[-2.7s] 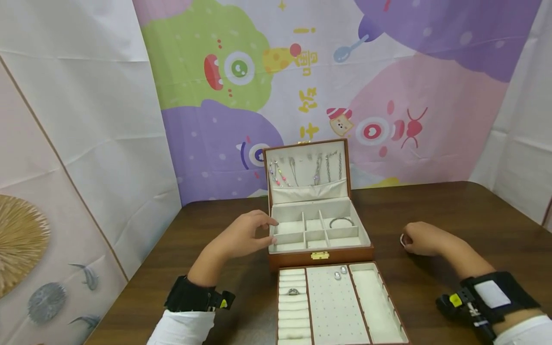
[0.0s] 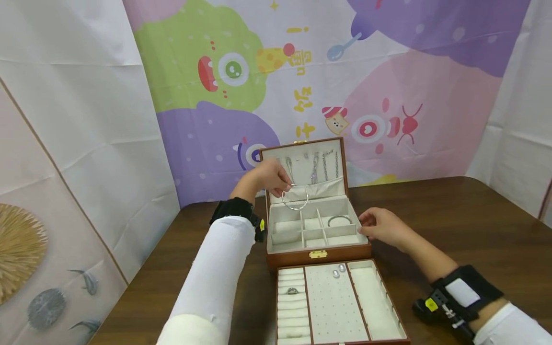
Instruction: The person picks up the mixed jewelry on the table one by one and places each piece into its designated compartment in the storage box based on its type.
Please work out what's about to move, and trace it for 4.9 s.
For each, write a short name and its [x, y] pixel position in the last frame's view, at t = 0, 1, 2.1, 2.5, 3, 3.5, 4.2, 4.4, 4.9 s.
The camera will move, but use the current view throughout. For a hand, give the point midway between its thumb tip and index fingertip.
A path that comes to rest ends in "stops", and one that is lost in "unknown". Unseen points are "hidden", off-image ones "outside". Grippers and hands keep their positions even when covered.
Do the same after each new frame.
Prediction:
thin silver bangle: [295, 197] hidden [287, 227] stops
left hand: [287, 188] [280, 212] [290, 206] [286, 211] [268, 246] [276, 273] [277, 278] stops
right hand: [351, 223] [351, 223] [352, 223] [354, 223] [369, 242] [369, 265] [368, 270] [369, 271] [374, 271]

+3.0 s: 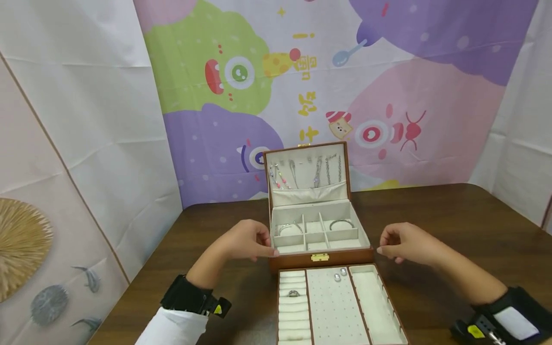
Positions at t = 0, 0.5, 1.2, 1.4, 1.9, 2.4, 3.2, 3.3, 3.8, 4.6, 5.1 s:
cream-lined jewelry tray: [336, 307] [336, 307] [337, 306] [337, 308] [340, 310] [340, 294] [326, 244] [324, 237] [315, 208] [318, 222] [318, 226]
left hand: [271, 248] [278, 275] [278, 280] [278, 280] [279, 282] [275, 265] [269, 223] [268, 218] [265, 195] [272, 210] [272, 219]
right hand: [371, 246] [371, 269] [370, 273] [370, 274] [376, 275] [375, 257] [360, 220] [357, 215] [346, 194] [347, 206] [347, 212]

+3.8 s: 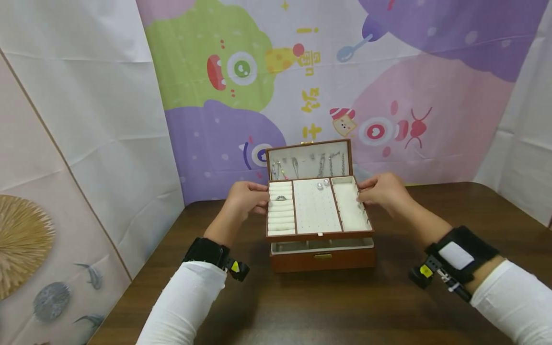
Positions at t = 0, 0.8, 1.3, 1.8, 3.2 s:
cream-lined jewelry tray: [317, 207] [321, 221] [321, 224] stops
brown jewelry box with hinged lid: [321, 247] [321, 247] [321, 247] [321, 247] [317, 210]
left hand: [268, 193] [274, 209] [275, 217] [276, 215] [264, 153]
right hand: [350, 193] [350, 205] [350, 211] [351, 213] [345, 152]

